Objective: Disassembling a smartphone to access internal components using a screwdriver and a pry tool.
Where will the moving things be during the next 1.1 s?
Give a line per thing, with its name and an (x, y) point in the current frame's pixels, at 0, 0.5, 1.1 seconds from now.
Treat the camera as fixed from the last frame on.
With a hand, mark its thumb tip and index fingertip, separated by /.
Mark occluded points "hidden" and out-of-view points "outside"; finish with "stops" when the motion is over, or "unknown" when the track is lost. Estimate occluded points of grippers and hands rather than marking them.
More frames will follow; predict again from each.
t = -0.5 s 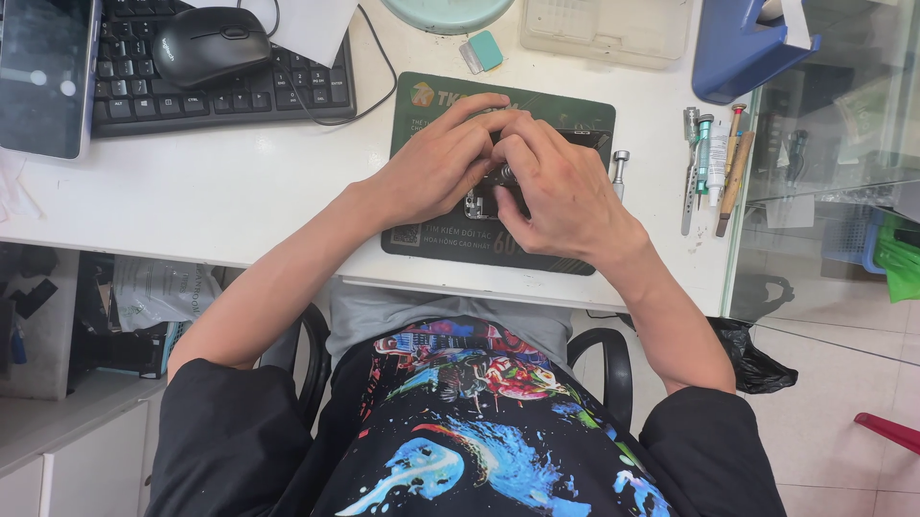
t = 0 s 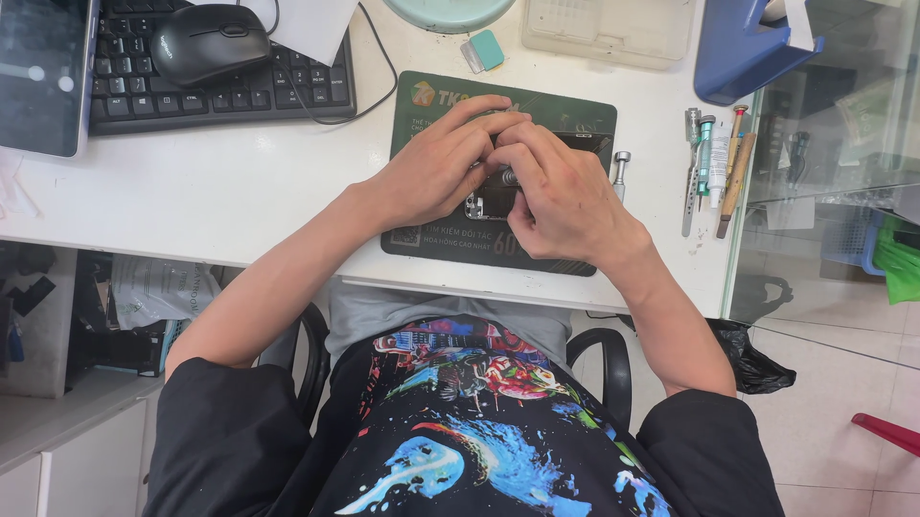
silver precision screwdriver: hidden (526, 177) (578, 165)
right hand: (518, 187)/(501, 164) (506, 187)/(505, 148) (555, 171)/(593, 114)

